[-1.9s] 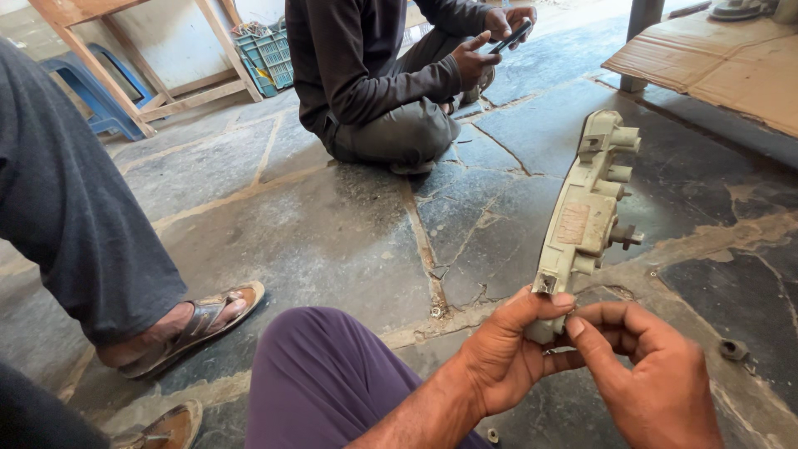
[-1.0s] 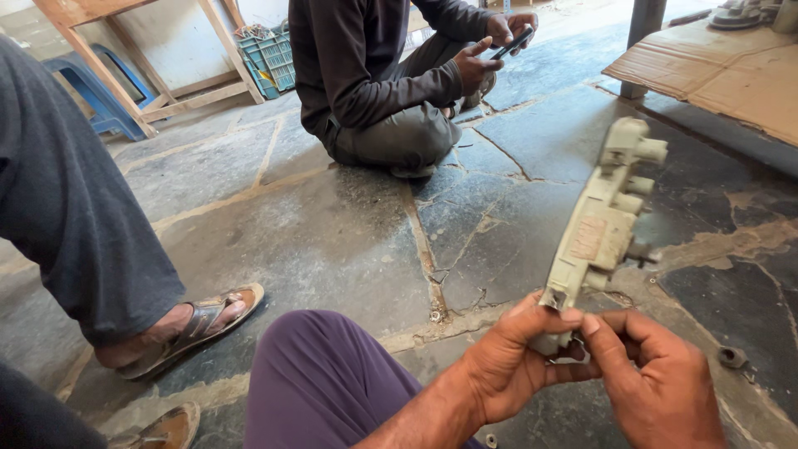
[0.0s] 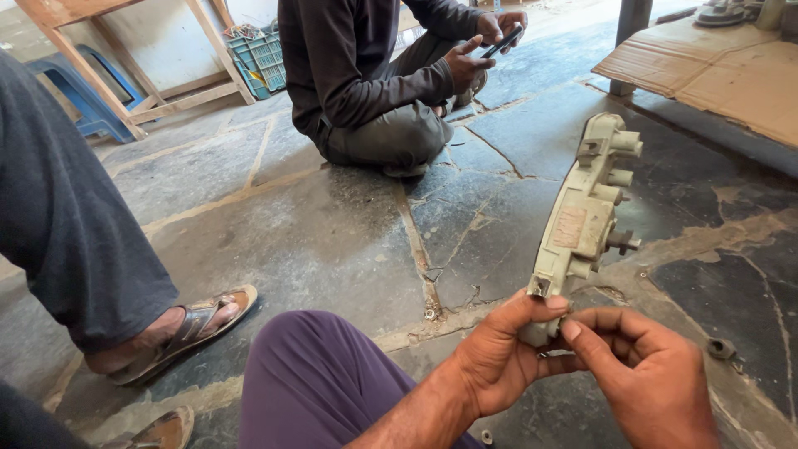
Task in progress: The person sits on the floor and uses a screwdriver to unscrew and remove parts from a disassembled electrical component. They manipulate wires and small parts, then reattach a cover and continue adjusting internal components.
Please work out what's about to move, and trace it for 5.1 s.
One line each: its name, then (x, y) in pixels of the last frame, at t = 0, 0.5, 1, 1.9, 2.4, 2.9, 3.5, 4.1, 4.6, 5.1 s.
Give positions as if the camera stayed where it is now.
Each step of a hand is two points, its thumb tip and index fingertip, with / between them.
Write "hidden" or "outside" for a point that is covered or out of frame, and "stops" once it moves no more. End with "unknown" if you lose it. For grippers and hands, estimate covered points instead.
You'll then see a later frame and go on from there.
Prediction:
beige plastic instrument housing: (580, 227) (587, 228) (586, 230) (588, 228) (595, 232) (593, 231) (581, 228) (564, 236) (532, 239) (516, 245)
green-handled screwdriver: hidden hidden hidden hidden hidden hidden (666, 383) (666, 383) (660, 386) (760, 345)
left hand: (557, 301)/(576, 290) (559, 303)/(576, 294) (559, 303)/(577, 294) (558, 300)/(579, 294) (565, 302)/(581, 294) (565, 301)/(576, 294) (557, 303)/(556, 293) (550, 293)/(553, 301) (529, 279)/(544, 298) (507, 270)/(526, 286)
right hand: (574, 329)/(570, 321) (578, 324)/(576, 327) (569, 329)/(573, 325) (572, 326)/(570, 323) (578, 332)/(575, 340) (580, 331)/(575, 324) (620, 282)/(632, 284) (686, 396)/(705, 393) (678, 416)/(688, 404) (674, 326)/(679, 334)

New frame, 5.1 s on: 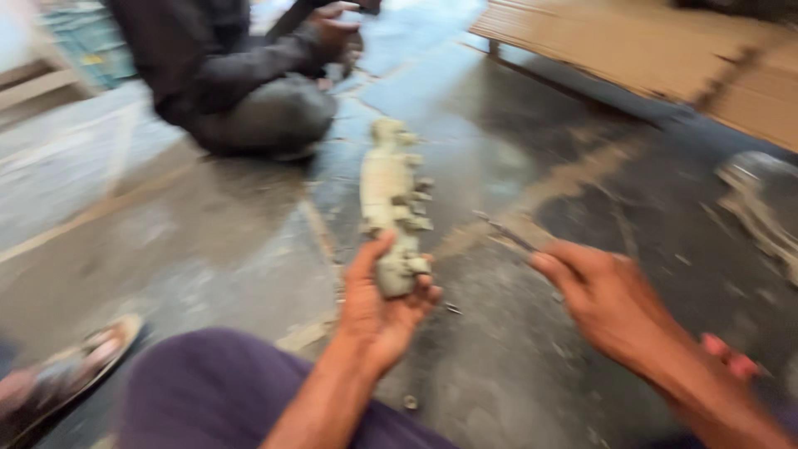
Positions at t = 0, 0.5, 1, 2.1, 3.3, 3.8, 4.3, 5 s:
beige plastic instrument housing: (391, 207) (408, 199) (415, 198) (445, 208) (435, 210) stops
green-handled screwdriver: (567, 266) (579, 300) (576, 299) (609, 295) (579, 294) (580, 297) (581, 301) (580, 307)
left hand: (384, 235)/(408, 246) (399, 229)/(420, 241) (404, 233)/(424, 240) (430, 241)/(438, 255) stops
right hand: (533, 257)/(540, 262) (493, 295)/(496, 280) (491, 292)/(491, 280) (507, 295)/(510, 288) (510, 301)/(515, 289) (503, 298)/(514, 289) (504, 298)/(509, 289) (501, 309)/(507, 284)

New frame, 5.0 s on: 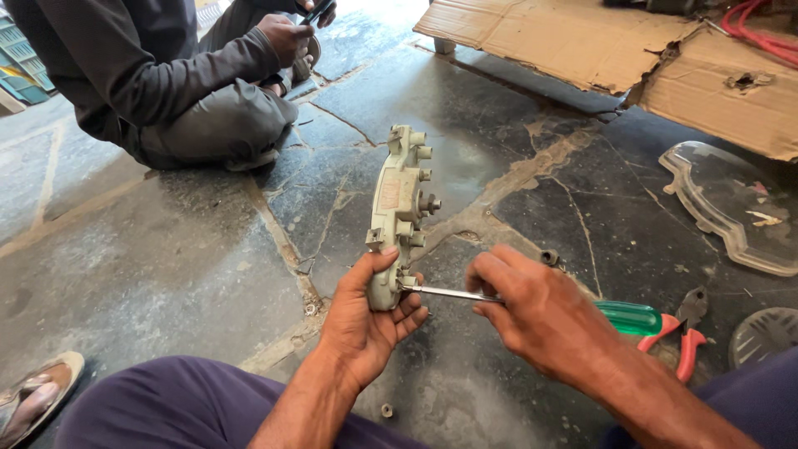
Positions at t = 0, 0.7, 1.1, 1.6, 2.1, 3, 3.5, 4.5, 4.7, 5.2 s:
beige plastic instrument housing: (397, 216) (403, 217) (399, 215) (410, 214) (416, 213) (427, 211) (413, 213) stops
green-handled screwdriver: (532, 304) (536, 306) (536, 298) (540, 316) (550, 323) (487, 333) (551, 313) stops
left hand: (388, 251)/(404, 264) (392, 253)/(407, 265) (389, 250)/(407, 262) (398, 253)/(411, 263) (404, 254)/(418, 263) (409, 259)/(426, 270) (397, 256)/(414, 266) (403, 257)/(418, 268) stops
right hand: (467, 309)/(471, 284) (463, 302)/(472, 293) (462, 300)/(471, 288) (459, 314)/(471, 292) (451, 309)/(464, 311) (445, 304)/(454, 333) (457, 289)/(457, 283) (460, 292)/(470, 288) (460, 299)/(469, 268) (465, 302)/(471, 276)

